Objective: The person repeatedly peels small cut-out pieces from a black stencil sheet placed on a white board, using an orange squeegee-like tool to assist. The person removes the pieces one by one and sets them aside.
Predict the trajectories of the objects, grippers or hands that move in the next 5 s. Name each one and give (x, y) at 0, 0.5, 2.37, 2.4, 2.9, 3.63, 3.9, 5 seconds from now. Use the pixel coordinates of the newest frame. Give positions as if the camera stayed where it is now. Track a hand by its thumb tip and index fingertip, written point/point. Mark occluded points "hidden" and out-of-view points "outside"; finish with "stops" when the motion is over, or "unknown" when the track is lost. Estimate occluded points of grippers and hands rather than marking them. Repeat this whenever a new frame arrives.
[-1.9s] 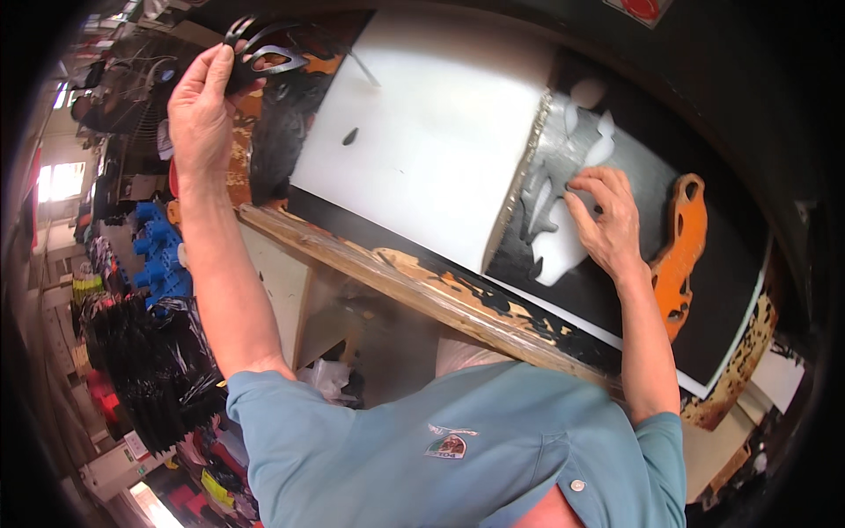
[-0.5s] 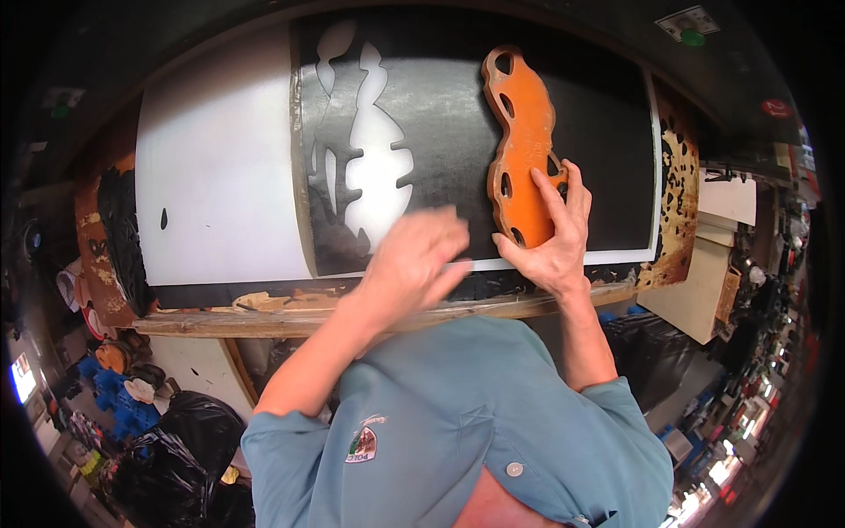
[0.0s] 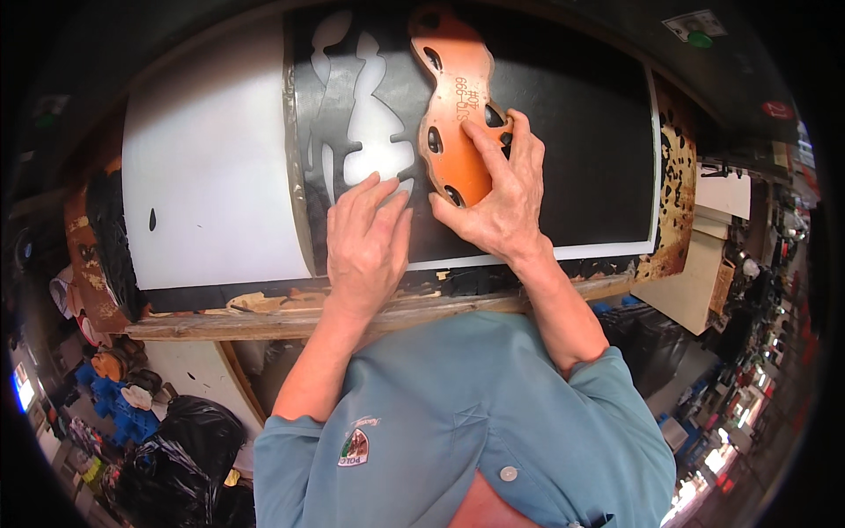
orange cutting die: (457, 108) (463, 138) (433, 215) (433, 215) (439, 287) (503, 323) (537, 320) (528, 382)
black cut-out piece: hidden hidden hidden hidden hidden (469, 319) (427, 324) (440, 331)
wooden sliding press table: (403, 306) (418, 302) (428, 300) (426, 307) (424, 406) stops
left hand: (402, 216)/(401, 196) (411, 292)/(411, 293) (396, 289)/(386, 307) (398, 299)/(389, 317) (402, 321)/(400, 304) (451, 347)/(459, 337) (395, 369)/(409, 361) (422, 373)/(435, 365)
right hand: (444, 192)/(466, 127) (475, 211)/(509, 160) (557, 263)/(558, 258) (556, 269)/(557, 264) (435, 338)/(448, 288) (514, 367)/(510, 286) (550, 367)/(540, 283) (471, 322)/(466, 321)

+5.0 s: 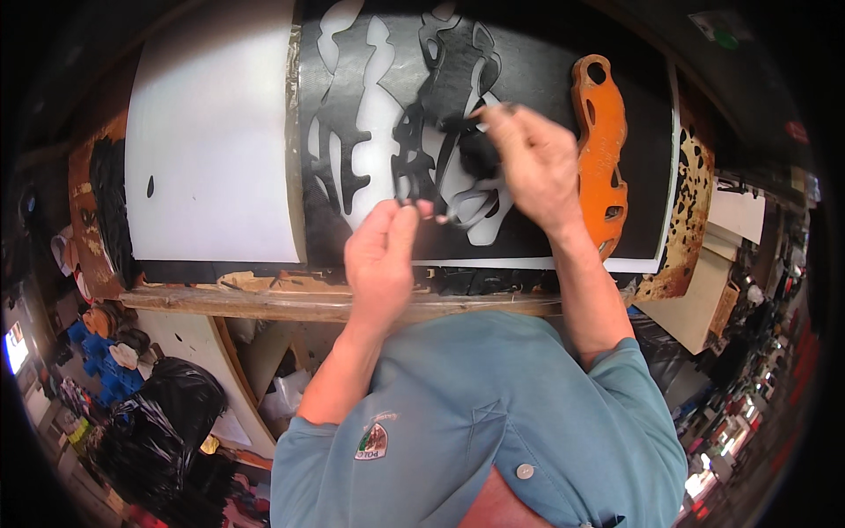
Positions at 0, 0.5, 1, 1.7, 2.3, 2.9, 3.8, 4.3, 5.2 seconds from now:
orange cutting die: (601, 156) (601, 156) (601, 156) (597, 146) (606, 150) (571, 121) hidden hidden (562, 128)
black cut-out piece: (442, 139) (307, 201) (81, 133) hidden hidden hidden hidden hidden hidden
wooden sliding press table: (403, 304) (403, 304) (403, 304) (403, 304) (403, 304) (403, 304) (523, 244) (525, 236) (454, 261)
left hand: (406, 209)/(427, 210) (249, 261)/(266, 262) unknown
right hand: (488, 117)/(479, 137) (591, 121)/(580, 138) (490, 178)/(488, 161) (549, 215)/(614, 164) (578, 204)/(616, 145) (538, 194)/(603, 137) (680, 230)/(677, 231) (619, 222)/(618, 227) (594, 215)/(614, 200)

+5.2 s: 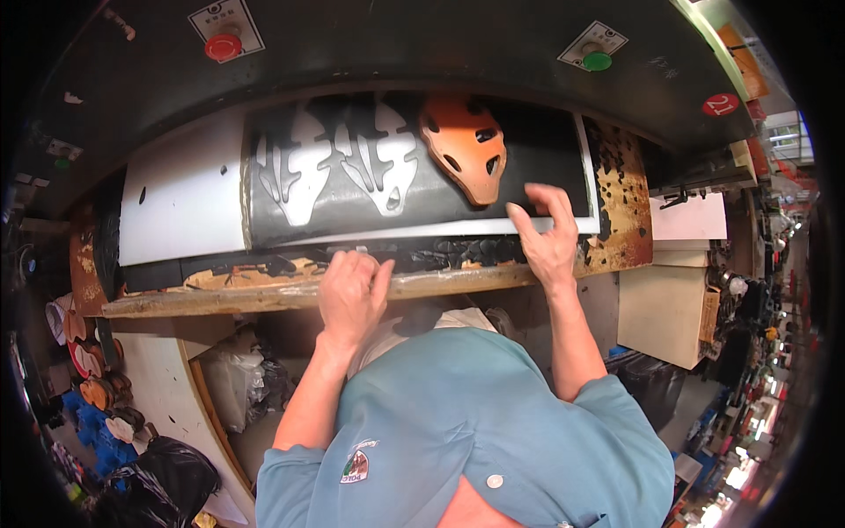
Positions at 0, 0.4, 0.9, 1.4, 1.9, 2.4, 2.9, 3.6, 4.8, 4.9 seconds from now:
orange cutting die: (463, 143) (456, 128) (491, 126) (506, 130) (540, 157) stops
black cut-out piece: hidden hidden hidden (470, 133) (464, 149) (432, 158) (426, 165) (415, 158) (354, 203) (351, 202)
wooden sliding press table: (396, 284) (399, 318) stops
left hand: (387, 265)/(375, 275) (419, 144)/(422, 120) (475, 182)/(450, 140) (479, 178)/(473, 168) (468, 177)/(465, 174) (432, 216)/(428, 214) (415, 223)/(417, 218) (413, 217)/(418, 204) (292, 241)/(307, 237) (281, 241)/(299, 234)
right hand: (512, 210)/(528, 191) (442, 187)/(467, 124) (502, 150)/(497, 119) (521, 146)/(504, 121) (523, 203)/(548, 157) (518, 207)/(544, 161) (500, 191)/(517, 148) (425, 185)/(419, 165) (423, 211)/(423, 205) (414, 271)/(421, 266)

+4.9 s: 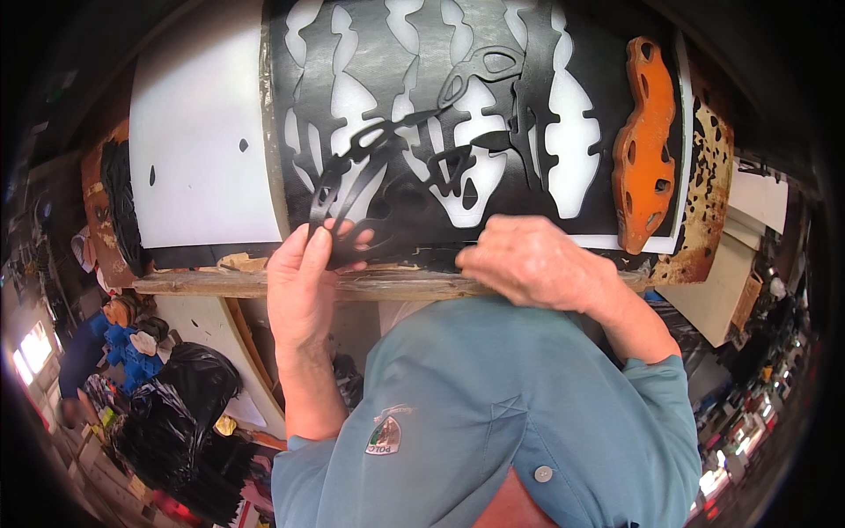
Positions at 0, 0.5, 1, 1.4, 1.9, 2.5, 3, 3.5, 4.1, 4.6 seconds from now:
orange cutting die: (647, 145) (647, 145) (647, 145) (647, 145) (647, 145) (647, 145) (647, 145) (657, 129) (629, 96) (633, 108)
black cut-out piece: (403, 158) (388, 155) (342, 130) (366, 169) (162, 122) (135, 200) hidden hidden hidden hidden
left hand: (313, 235)/(336, 220) (299, 234)/(304, 209) (239, 179)/(248, 159) (313, 214)/(310, 193) (98, 176)/(101, 162) (134, 258)/(130, 261) (265, 68)/(273, 47) (585, 192)/(604, 152) (556, 159)/(571, 124) (556, 222)/(574, 205)
right hand: (478, 265)/(487, 262) (491, 168)/(500, 169) (485, 149)/(485, 149) (323, 165)/(314, 142) (421, 127)/(427, 143) (410, 121)/(412, 131) (618, 223)/(642, 188) (626, 195)/(669, 148) (602, 164)/(641, 118) (607, 177)/(654, 134)

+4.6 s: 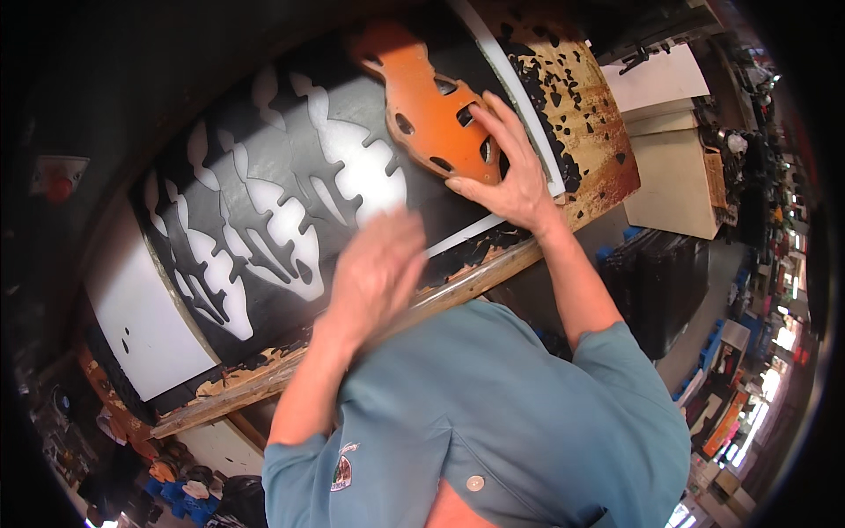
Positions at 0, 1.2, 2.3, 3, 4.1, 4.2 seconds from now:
orange cutting die: (425, 106) hidden (467, 181) (473, 168) (524, 150) (522, 154)
wooden sliding press table: (409, 317) (394, 234) (399, 318) (405, 367) stops
left hand: (419, 260)/(420, 237) (369, 254)/(359, 274) (424, 349)/(421, 352) (430, 213)/(415, 177) (350, 351)/(358, 330) (347, 358)/(354, 337)
right hand: (450, 185)/(472, 109) (480, 188)/(486, 187) (515, 239)/(530, 209) (485, 231)/(491, 141) (532, 168)/(513, 119) (530, 174)/(517, 122)

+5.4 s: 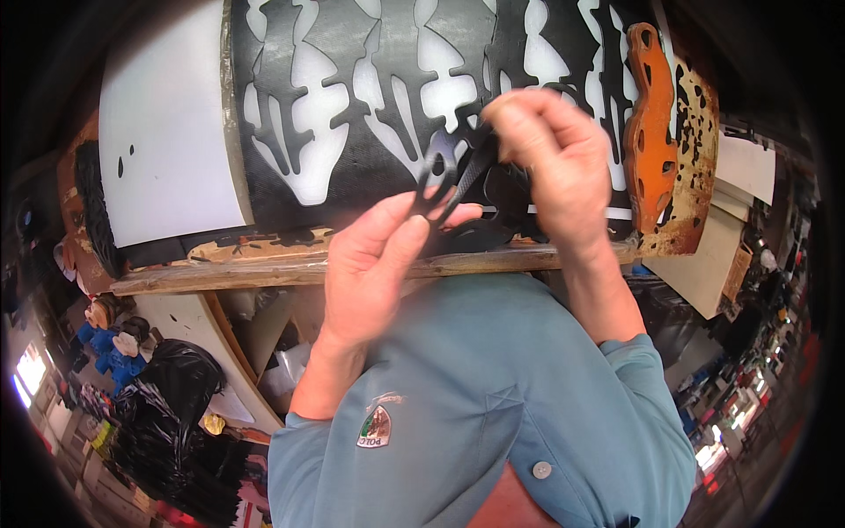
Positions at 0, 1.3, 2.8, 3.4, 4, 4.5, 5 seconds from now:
orange cutting die: (652, 129) (652, 129) (652, 129) (652, 129) (642, 100) (771, 184) (695, 143)
black cut-out piece: (482, 165) (383, 156) (114, 198) (112, 198) hidden hidden hidden
left hand: (415, 222)/(437, 183) (279, 211)/(299, 190) (98, 239)/(101, 231) (112, 261)/(111, 261) (521, 217)/(542, 169) (513, 209)/(527, 180) (533, 213)/(528, 193)
right hand: (498, 116)/(483, 121) (522, 186)/(519, 162) (422, 216)/(428, 213) (552, 140)/(554, 126) (606, 168)/(657, 122) (788, 261)/(760, 155) (723, 172)/(687, 127)

